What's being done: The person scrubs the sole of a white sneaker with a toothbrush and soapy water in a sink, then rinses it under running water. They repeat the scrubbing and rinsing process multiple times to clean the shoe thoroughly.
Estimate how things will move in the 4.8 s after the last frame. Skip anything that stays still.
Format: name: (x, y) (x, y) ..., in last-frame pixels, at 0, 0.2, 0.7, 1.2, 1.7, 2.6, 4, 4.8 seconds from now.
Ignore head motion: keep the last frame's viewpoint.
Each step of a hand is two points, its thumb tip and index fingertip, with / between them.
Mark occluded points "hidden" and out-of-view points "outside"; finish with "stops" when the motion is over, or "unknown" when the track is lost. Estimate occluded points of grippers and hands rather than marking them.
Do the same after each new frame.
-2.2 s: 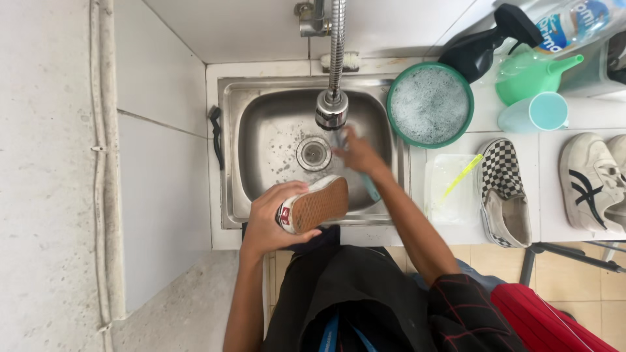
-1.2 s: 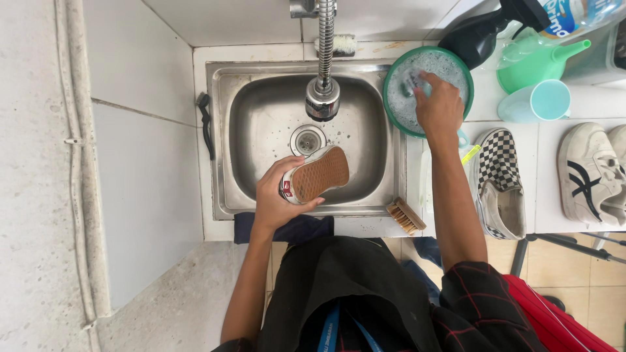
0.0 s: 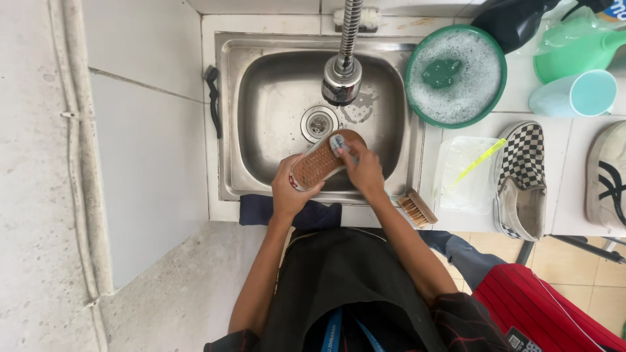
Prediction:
teal long-handled scrub brush: (360, 170) (340, 181) (349, 177) (339, 171) (370, 161) hidden (380, 168) (365, 158)
right hand: (338, 150)/(345, 144) (319, 175)/(322, 167) (327, 167)/(331, 156) (318, 168)/(319, 154) (347, 143)/(354, 137) (345, 146)/(348, 142) (367, 148)/(370, 148) (341, 141)/(345, 136)

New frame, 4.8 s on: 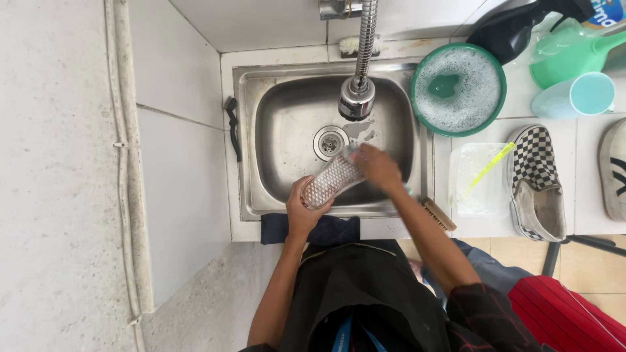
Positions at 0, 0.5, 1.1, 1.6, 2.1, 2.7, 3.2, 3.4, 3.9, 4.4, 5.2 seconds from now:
teal long-handled scrub brush: (377, 171) (343, 190) (348, 179) (357, 184) (354, 204) (342, 198) (358, 187) (388, 159) (359, 177) (391, 171) (385, 180)
right hand: (353, 157)/(356, 152) (319, 187)/(319, 177) (322, 177)/(323, 165) (332, 179)/(335, 167) (335, 202)/(334, 190) (317, 193)/(320, 183) (336, 180)/(340, 175) (368, 145)/(372, 139) (333, 168)/(335, 160) (367, 152)/(371, 148) (370, 165)/(373, 166)

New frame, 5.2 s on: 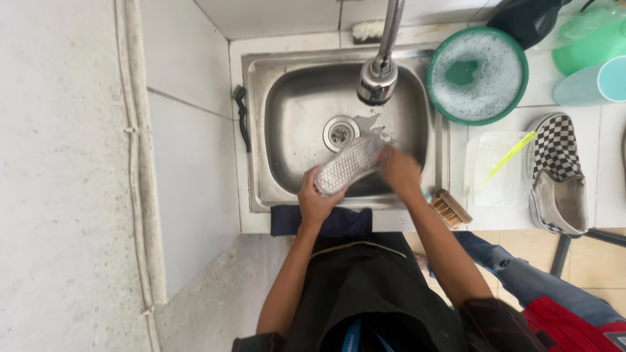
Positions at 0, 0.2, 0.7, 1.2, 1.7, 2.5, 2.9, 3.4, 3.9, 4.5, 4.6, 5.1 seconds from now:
teal long-handled scrub brush: (397, 172) (395, 175) (406, 172) (366, 194) (359, 186) (369, 194) (395, 169) (389, 153) (409, 157) (408, 174) (393, 186) (406, 147)
right hand: (382, 157)/(385, 158) (377, 162)/(381, 159) (386, 154)/(391, 151) (343, 180)/(347, 172) (334, 175)/(337, 165) (345, 184)/(348, 172) (370, 143)/(376, 138) (362, 134)/(362, 132) (390, 138)/(393, 138) (381, 158)/(387, 161) (366, 170)/(371, 167) (385, 135)/(389, 123)

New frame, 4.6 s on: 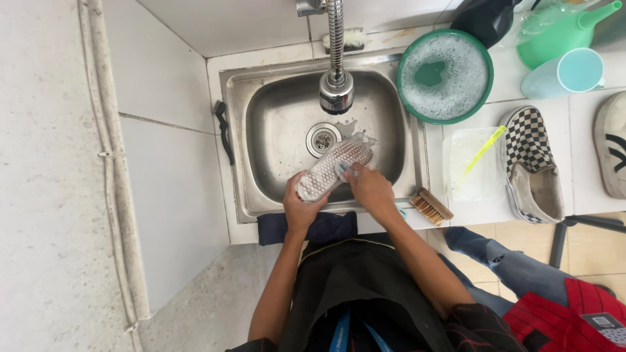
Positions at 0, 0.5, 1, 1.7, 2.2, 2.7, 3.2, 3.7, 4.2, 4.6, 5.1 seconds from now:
white sneaker with brown waffle sole: (334, 168) (332, 171) (343, 168) (337, 170) (337, 204) (330, 216) (335, 212) (335, 220) (329, 222) (331, 223) (326, 232)
teal long-handled scrub brush: (370, 190) (384, 150) (378, 146) stops
small black brush: (224, 132) (224, 132) (230, 132) (442, 101) (389, 150) (349, 190) (345, 223) (359, 192) (353, 216) (347, 241) (359, 207)
left hand: (330, 193)/(304, 171) (332, 198)/(309, 175) (330, 201)/(311, 183) (334, 197)/(311, 169) (344, 228)/(316, 203) (343, 234)/(314, 213) (348, 240)/(319, 219) (345, 245)/(318, 224) (342, 251)/(312, 229) (340, 250)/(310, 230) (335, 258)/(305, 236)
right hand: (347, 175)/(353, 171) (366, 140)/(370, 127) (222, 127)/(233, 116) (429, 100)/(430, 93) (369, 151)/(369, 154) (332, 191)/(339, 203) (329, 222)/(339, 237) (344, 189)/(350, 197) (331, 222)/(343, 231) (327, 241)/(339, 254) (346, 202)/(353, 216)

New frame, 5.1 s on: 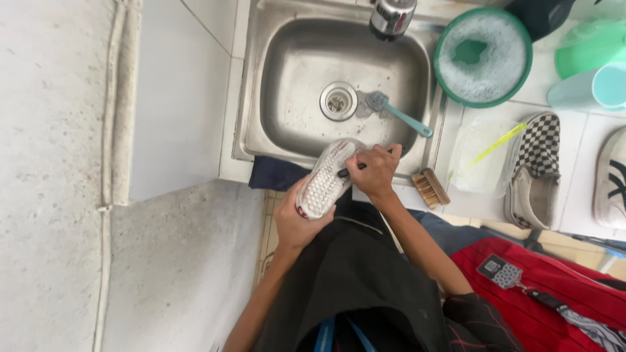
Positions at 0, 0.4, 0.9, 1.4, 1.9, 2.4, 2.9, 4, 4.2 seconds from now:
white sneaker with brown waffle sole: (330, 178) (327, 176) (324, 185) (327, 184) (328, 190) (322, 192) (326, 188) stops
small black brush: (370, 162) (370, 155) (363, 162) (371, 150) (378, 138) (359, 145) (382, 133) (382, 133) (386, 138)
left hand: (332, 207)/(308, 176) (330, 204)/(302, 175) (325, 216)/(301, 183) (325, 219)/(304, 185) (320, 222)/(301, 191) (322, 222)/(299, 193) (320, 222)/(296, 192) (318, 218)/(294, 186) (318, 216)/(292, 185)
right hand: (357, 155)/(360, 171) (358, 148)/(359, 165) (348, 155)/(349, 166) (358, 146)/(359, 154) (364, 132)/(364, 142) (340, 141)/(336, 155) (369, 124)/(370, 140) (364, 129)/(361, 144) (371, 130)/(367, 142)

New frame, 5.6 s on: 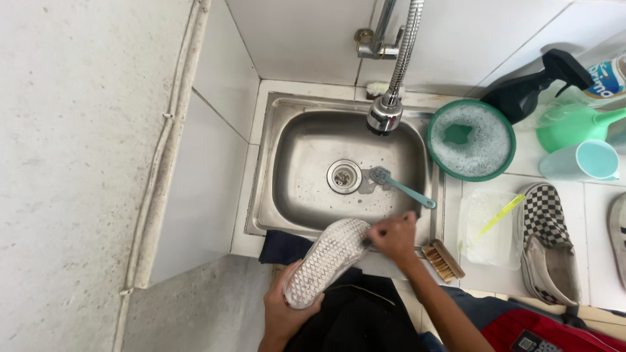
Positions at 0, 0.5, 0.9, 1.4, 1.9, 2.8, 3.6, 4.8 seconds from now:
white sneaker with brown waffle sole: (328, 262) (328, 261) (329, 262) (332, 263) (333, 250) (337, 241) stops
small black brush: (391, 228) (388, 222) (391, 210) (376, 208) (376, 192) (353, 230) (357, 208) (362, 196)
left hand: (323, 297)/(300, 263) (322, 297)/(299, 262) (321, 298)/(298, 262) (325, 301)/(305, 264) (321, 285)/(313, 239) (332, 272)/(332, 221) (328, 265)/(327, 221) (330, 263)/(327, 221)
right hand: (375, 225)/(370, 236) (368, 220)/(372, 233) (379, 205)/(376, 214) (360, 205)/(359, 221) (365, 185)/(366, 204) (330, 231)/(341, 243) (336, 205)/(346, 220) (343, 190)/(346, 207)

